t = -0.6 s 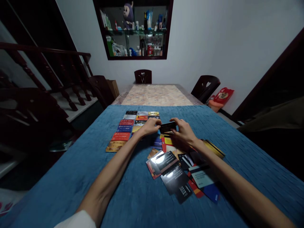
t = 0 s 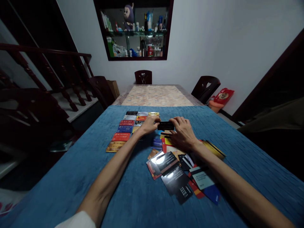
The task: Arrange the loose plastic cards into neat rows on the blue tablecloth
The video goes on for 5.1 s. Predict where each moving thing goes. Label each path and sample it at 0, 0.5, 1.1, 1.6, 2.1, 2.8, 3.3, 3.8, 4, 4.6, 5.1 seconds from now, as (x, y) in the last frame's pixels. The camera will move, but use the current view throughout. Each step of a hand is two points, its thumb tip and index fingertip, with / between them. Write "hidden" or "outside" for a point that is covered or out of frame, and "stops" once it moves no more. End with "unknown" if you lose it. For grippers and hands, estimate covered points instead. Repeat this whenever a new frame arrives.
black plastic card with pale lettering: (166, 125) (166, 125) (162, 124) (150, 120) (136, 112) (131, 111) stops
left hand: (158, 123)/(161, 123) (157, 123)/(161, 122) (156, 128)/(162, 118) (144, 123)/(149, 119) (133, 117)/(137, 111) (128, 114)/(131, 110) (128, 114)/(132, 112) (127, 115)/(132, 113) stops
right hand: (171, 129)/(169, 121) (172, 128)/(168, 120) (167, 129)/(165, 120) (157, 125)/(152, 117) (142, 116)/(141, 111) (136, 114)/(135, 110) (136, 115)/(135, 112) stops

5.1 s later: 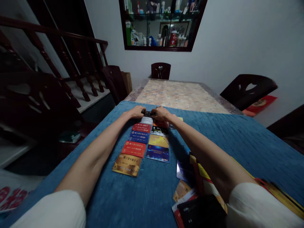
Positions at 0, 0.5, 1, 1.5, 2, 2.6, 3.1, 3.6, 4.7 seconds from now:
red plastic card with pale lettering: hidden hidden hidden hidden (229, 178) (227, 176) (228, 177) (232, 178) (235, 171)
left hand: (142, 115)/(145, 114) (142, 112)/(143, 113) (153, 118)/(154, 120) (179, 141)/(183, 143) (218, 175)/(226, 169) (218, 178)/(220, 177) (214, 179)/(215, 174) (219, 178)/(219, 170) (211, 161)/(217, 162)
right hand: (152, 116)/(152, 114) (157, 113)/(155, 114) (169, 118)/(166, 120) (204, 147)/(201, 149) (239, 176)/(234, 174) (230, 185)/(224, 173) (226, 186)/(222, 173) (237, 180)/(226, 174) (239, 179)/(233, 167)

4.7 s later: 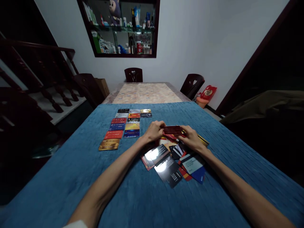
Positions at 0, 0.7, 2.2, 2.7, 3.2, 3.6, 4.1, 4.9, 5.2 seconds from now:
red plastic card with pale lettering: (173, 130) (173, 129) (167, 130) (167, 129) (166, 130) (156, 125) (134, 118) (119, 118) (119, 120)
left hand: (162, 129)/(166, 129) (163, 131)/(167, 130) (159, 128)/(162, 127) (159, 130)/(163, 123) (158, 132)/(163, 123) (146, 128)/(153, 120) (127, 122)/(132, 113) (114, 121)/(118, 119) (114, 121)/(116, 121)
right hand: (176, 135)/(174, 130) (177, 132)/(174, 131) (172, 134)/(170, 126) (173, 134)/(171, 126) (172, 134)/(170, 125) (160, 130)/(160, 122) (139, 123)/(139, 115) (124, 121)/(124, 116) (122, 122)/(123, 118)

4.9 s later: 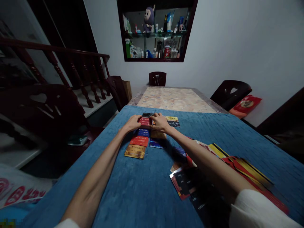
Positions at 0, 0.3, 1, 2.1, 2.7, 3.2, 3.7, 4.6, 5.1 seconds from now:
left hand: (140, 124)/(143, 122) (140, 124)/(141, 123) (141, 124)/(141, 125) (141, 126)/(142, 127) (143, 126)/(142, 128) (141, 126)/(142, 127) (140, 126)/(142, 127) (140, 122)/(143, 122) (153, 122)/(157, 122)
right hand: (150, 125)/(150, 120) (148, 126)/(149, 122) (151, 125)/(150, 123) (152, 127)/(150, 126) (152, 131)/(150, 128) (151, 130)/(150, 128) (152, 129)/(150, 127) (162, 124)/(158, 123) (183, 131)/(180, 132)

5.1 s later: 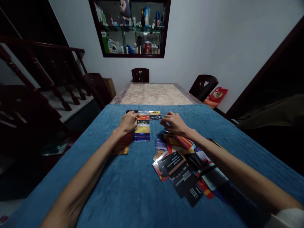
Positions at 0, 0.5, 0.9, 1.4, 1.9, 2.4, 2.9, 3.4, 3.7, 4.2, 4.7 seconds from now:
yellow plastic card: (174, 141) (174, 141) (174, 141) (174, 141) (171, 139) (171, 136) (171, 133) (170, 133) stops
left hand: (135, 119)/(139, 118) (156, 132)/(161, 131) (168, 136)/(169, 135) (171, 138)/(175, 134) (166, 134)/(167, 136) (166, 133)/(166, 134) (172, 128)/(167, 133) (161, 133)/(163, 130) (160, 134)/(163, 132) (160, 135)/(162, 136) (158, 132)/(161, 133)
right hand: (162, 124)/(161, 125) (181, 134)/(179, 135) (177, 138)/(174, 138) (175, 137)/(170, 134) (174, 136)/(170, 133) (169, 139)/(167, 132) (176, 135)/(169, 131) (179, 132)/(173, 129) (179, 132)/(173, 129) (178, 133)/(172, 126) (176, 135)/(171, 127)

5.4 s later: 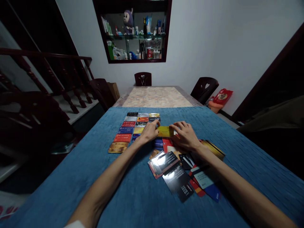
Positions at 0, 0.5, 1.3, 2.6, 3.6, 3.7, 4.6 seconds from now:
yellow plastic card: (165, 131) (166, 132) (157, 123) stops
left hand: (156, 130)/(160, 126) (159, 135)/(162, 128) (152, 127)/(153, 123) (152, 127)/(151, 127) (153, 127)/(152, 128) (153, 127)/(152, 128) (158, 137)/(160, 137)
right hand: (173, 134)/(169, 127) (173, 137)/(170, 130) (164, 128)/(161, 121) (161, 128)/(159, 124) (162, 126)/(160, 123) (164, 126)/(162, 122) (170, 147)/(167, 146)

